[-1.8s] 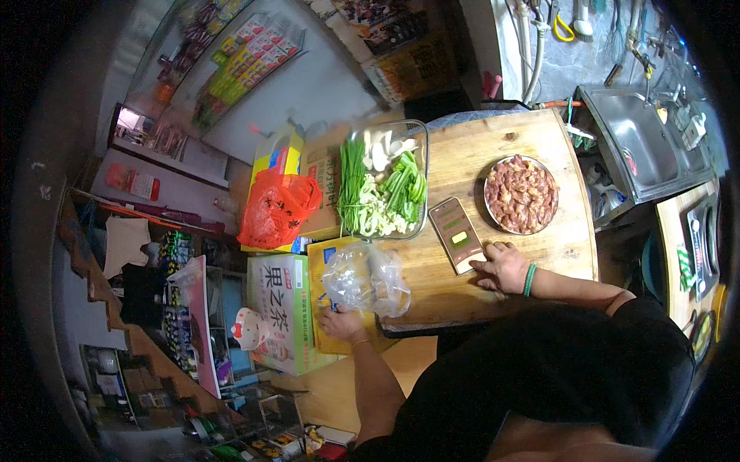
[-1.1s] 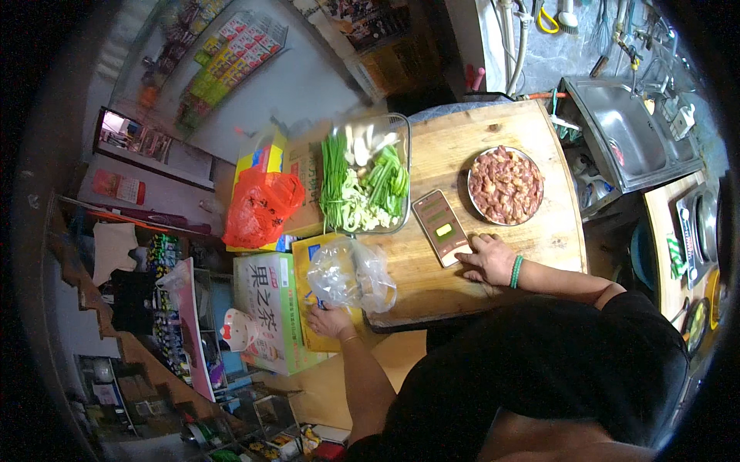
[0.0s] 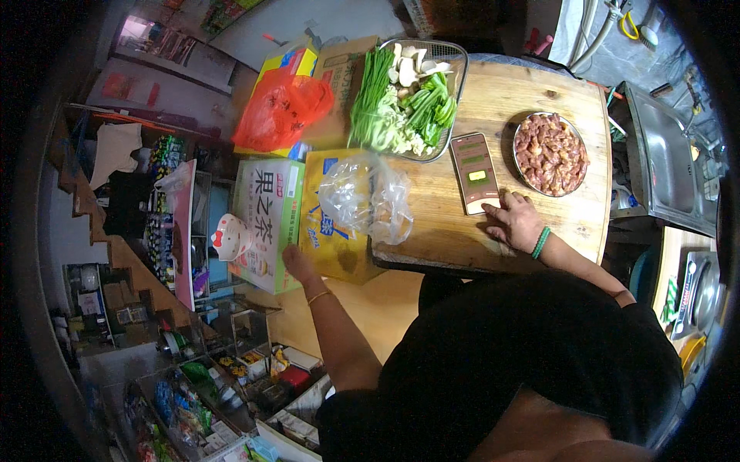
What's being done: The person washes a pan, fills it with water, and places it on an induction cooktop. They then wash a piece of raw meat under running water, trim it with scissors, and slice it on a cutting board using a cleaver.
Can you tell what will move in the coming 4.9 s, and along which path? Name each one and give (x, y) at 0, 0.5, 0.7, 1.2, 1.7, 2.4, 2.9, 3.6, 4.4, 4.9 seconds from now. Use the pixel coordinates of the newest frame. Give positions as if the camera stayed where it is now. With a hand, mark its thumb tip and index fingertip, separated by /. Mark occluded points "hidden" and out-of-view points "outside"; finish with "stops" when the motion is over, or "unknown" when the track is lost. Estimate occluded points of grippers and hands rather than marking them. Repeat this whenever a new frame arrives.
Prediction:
left hand: (302, 242)/(296, 240) (326, 246)/(309, 239) (308, 232)/(295, 227) (317, 235)/(304, 230) (315, 233)/(303, 228) (318, 232)/(306, 228) (318, 232)/(306, 228) (316, 234)/(304, 230) stops

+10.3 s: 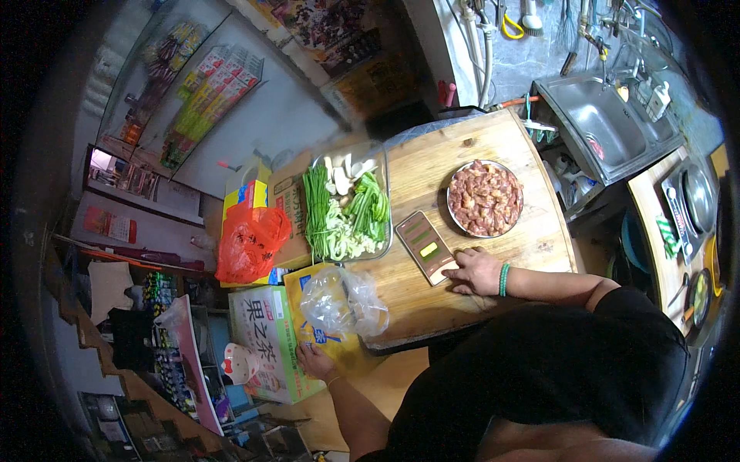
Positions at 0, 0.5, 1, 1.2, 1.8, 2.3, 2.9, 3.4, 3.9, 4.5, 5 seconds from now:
clear plastic bag: (342, 301) (342, 301) (342, 301) (342, 301) (342, 301) (342, 301) (320, 328) (313, 317) (300, 262) (300, 260) (287, 261)
left hand: (311, 345)/(301, 342) (311, 346)/(301, 343) (310, 345)/(300, 343) (311, 345)/(299, 344) (314, 345)/(303, 342) (326, 336)/(309, 328) (255, 347)/(265, 327) (302, 313)/(296, 302) (314, 265)/(309, 261) (298, 258)/(292, 255) (313, 257)/(308, 255)
right hand: (456, 291)/(445, 272) (456, 290)/(446, 273) (457, 290)/(446, 273) (457, 291)/(446, 273) (460, 288)/(448, 270) (416, 316)/(411, 280) (371, 307)/(370, 301) (379, 375)/(367, 357) (454, 372)/(457, 355) (463, 373)/(468, 360) (503, 379)/(511, 368)

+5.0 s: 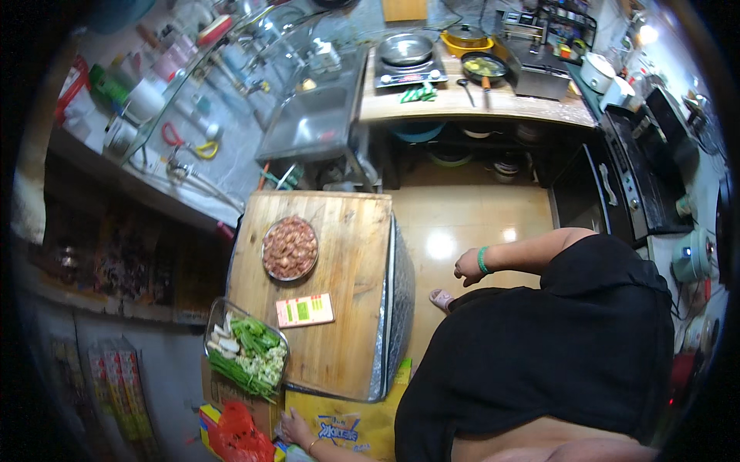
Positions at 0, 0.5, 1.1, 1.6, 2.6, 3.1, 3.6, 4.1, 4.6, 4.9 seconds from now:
glass lid with black knob: hidden hidden hidden hidden hidden (533, 122) (483, 66) stops
left hand: (287, 409)/(286, 414) (259, 374)/(242, 385) (303, 231)/(291, 232) (372, 164)/(368, 157) (393, 200)/(386, 201) (397, 184)/(391, 189) (397, 199)/(391, 205) (402, 197)/(395, 204) (473, 108)/(470, 113) (489, 100)/(487, 105)
right hand: (466, 287)/(460, 278) (474, 248)/(472, 241) (481, 169)/(479, 165) (490, 153)/(496, 146) (485, 154)/(486, 148) (544, 133)/(546, 120) (489, 69)/(489, 61) stops

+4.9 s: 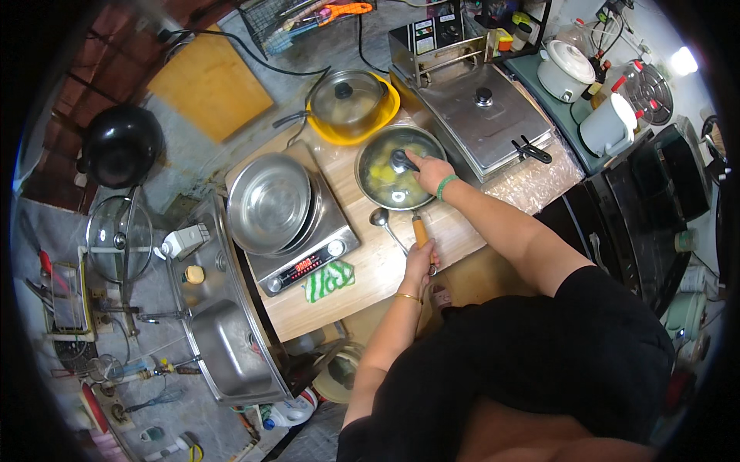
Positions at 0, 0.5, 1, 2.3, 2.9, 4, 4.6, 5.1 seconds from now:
piece of raw meat: (253, 343) (253, 343) (253, 343) (253, 343) (264, 352) (220, 352) (232, 357) (231, 351)
left hand: (432, 239)/(431, 245) (426, 246)/(425, 251) (381, 313)/(378, 309) (304, 400)/(299, 396) (274, 355)/(267, 352) (227, 355)/(229, 347) (240, 363)/(242, 351) (239, 353)/(238, 352)
right hand: (415, 174)/(407, 151) (417, 178)/(407, 156) (420, 175)/(407, 152) (342, 318)/(333, 310) (278, 341)/(274, 336) (216, 349)/(219, 345) (230, 351)/(225, 349) (233, 352)/(241, 349)

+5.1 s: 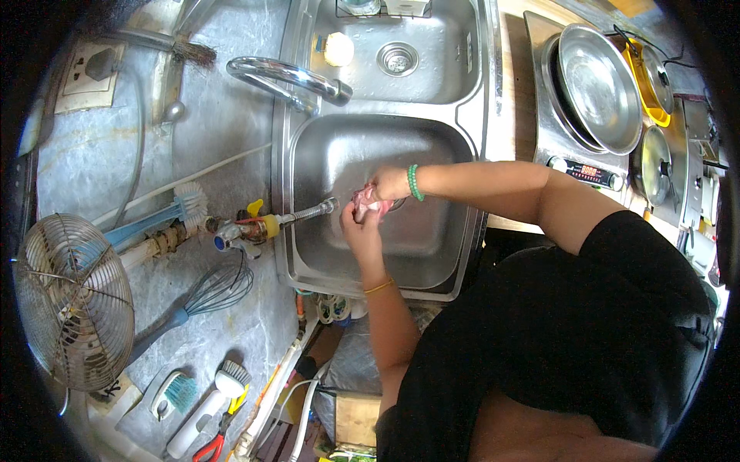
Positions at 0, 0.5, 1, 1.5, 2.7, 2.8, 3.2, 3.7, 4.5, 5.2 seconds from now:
piece of raw meat: (370, 202) (380, 212) (373, 202) (365, 219) (378, 214) (379, 215) (385, 218) (386, 217) (373, 219) (346, 196)
left hand: (371, 207)/(358, 202) (358, 198)/(363, 189) (367, 200)/(348, 188) (350, 212)/(350, 203) (383, 224)/(369, 219) (378, 223)/(363, 216) (368, 228)/(355, 216) (387, 223)/(376, 209) (365, 207)/(359, 199) (357, 192)/(344, 180)
right hand: (362, 203)/(369, 199) (366, 206)/(353, 186) (369, 204)/(363, 193) (384, 227)/(363, 188) (383, 208)/(364, 198) (384, 209)/(363, 200) (380, 206)/(365, 183) (393, 217)/(380, 200) (334, 216)/(318, 191) (349, 201)/(328, 180)

